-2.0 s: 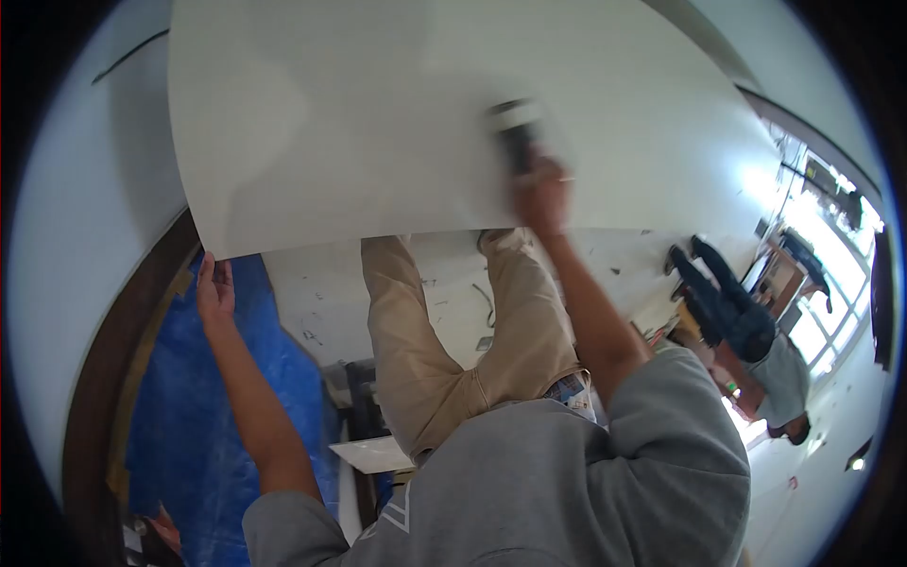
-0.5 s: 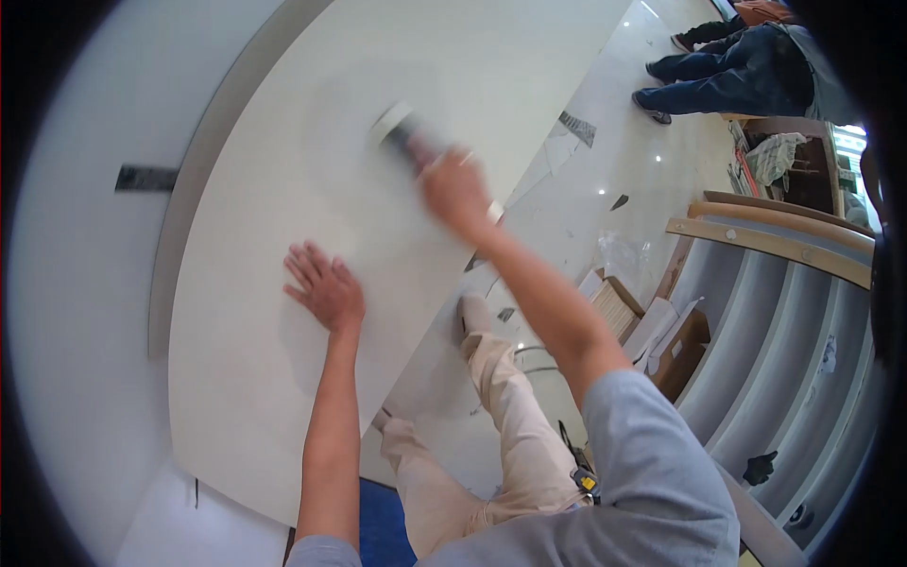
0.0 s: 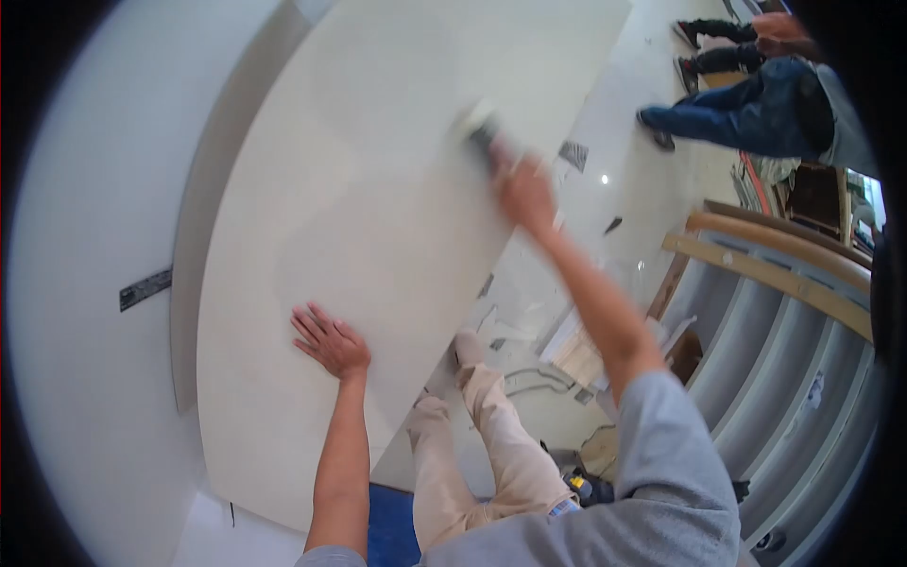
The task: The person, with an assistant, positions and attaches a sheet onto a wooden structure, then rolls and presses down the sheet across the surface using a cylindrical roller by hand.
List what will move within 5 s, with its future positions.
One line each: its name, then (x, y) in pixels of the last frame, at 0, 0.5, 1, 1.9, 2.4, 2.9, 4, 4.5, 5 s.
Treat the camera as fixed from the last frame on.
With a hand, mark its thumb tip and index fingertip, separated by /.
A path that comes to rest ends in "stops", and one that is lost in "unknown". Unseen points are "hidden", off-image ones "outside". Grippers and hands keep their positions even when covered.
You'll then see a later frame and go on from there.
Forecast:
black cylindrical roller with white tape bands: (510, 166) (455, 105) (539, 36) outside outside (590, 7) (358, 418) (397, 373) (319, 503)
left hand: (336, 318)/(308, 300) (344, 322)/(319, 301) (352, 276)/(326, 257) (450, 23)/(428, 5) (448, 24)/(426, 4) (443, 30)/(423, 9) (469, 405)/(447, 417) (613, 397)/(625, 388) (498, 479)/(496, 469)
right hand: (497, 177)/(498, 145) (440, 122)/(459, 114) (528, 40)/(530, 12) outside outside (578, 8)/outside (366, 418)/(333, 429) (398, 383)/(353, 383) (328, 504)/(309, 512)

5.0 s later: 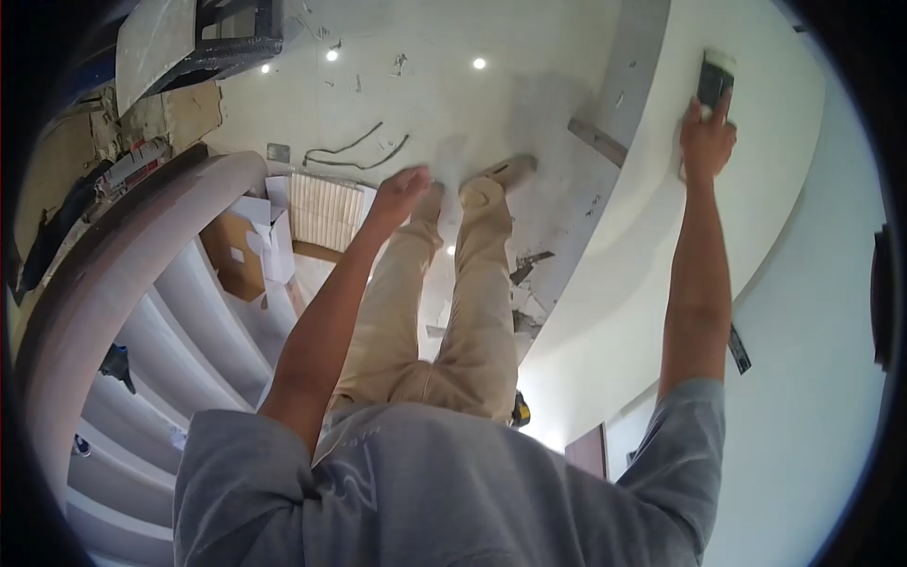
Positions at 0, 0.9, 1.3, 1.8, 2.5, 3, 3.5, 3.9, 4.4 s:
black cylindrical roller with white tape bands: (706, 116) (705, 94) outside outside (739, 104) (763, 127) (759, 127) (751, 115) (657, 165)
left hand: (421, 175)/(424, 170) outside unknown
right hand: (692, 102)/(725, 96) (687, 89)/(717, 75) outside outside (719, 97)/(748, 89) (748, 112)/(776, 132) (746, 113)/(769, 129) (752, 116)/(757, 133) (661, 161)/(669, 173)

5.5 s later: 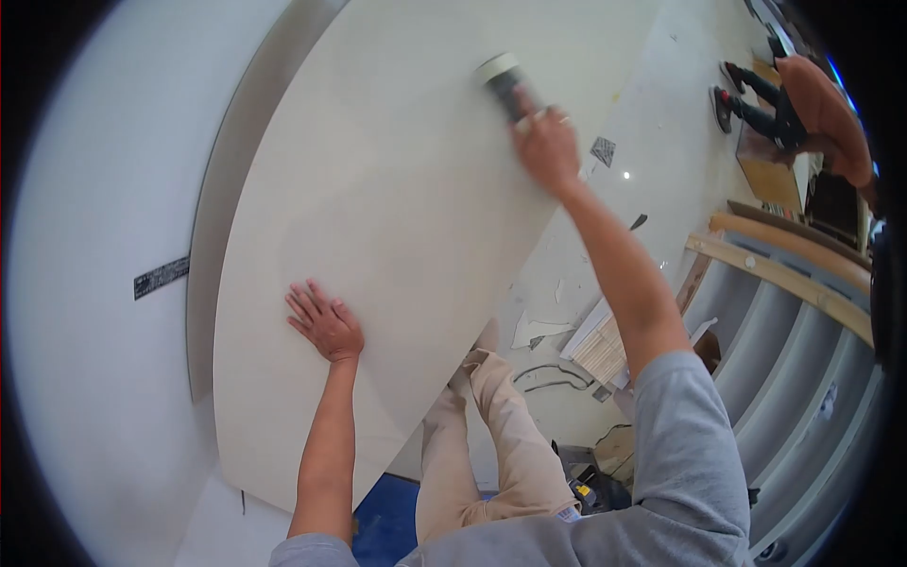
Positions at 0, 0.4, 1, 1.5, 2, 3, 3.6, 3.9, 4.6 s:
black cylindrical roller with white tape bands: (530, 119) (391, 210) (357, 216) (417, 292) (386, 271) (276, 389) (300, 429) (243, 419) (238, 450)
left hand: (335, 298)/(309, 279) (338, 301)/(309, 281) (339, 297)/(304, 280) (427, 301)/(395, 285) (394, 289)/(362, 273) (287, 395)/(265, 387) (310, 436)/(290, 429) (256, 422)/(238, 419) (246, 452)/(230, 449)
right hand: (521, 123)/(522, 89) (397, 214)/(361, 208) (368, 229)/(332, 200) (438, 293)/(412, 266) (406, 260)/(390, 235) (286, 389)/(275, 370) (309, 430)/(296, 412) (249, 418)/(234, 404) (247, 451)/(238, 440)

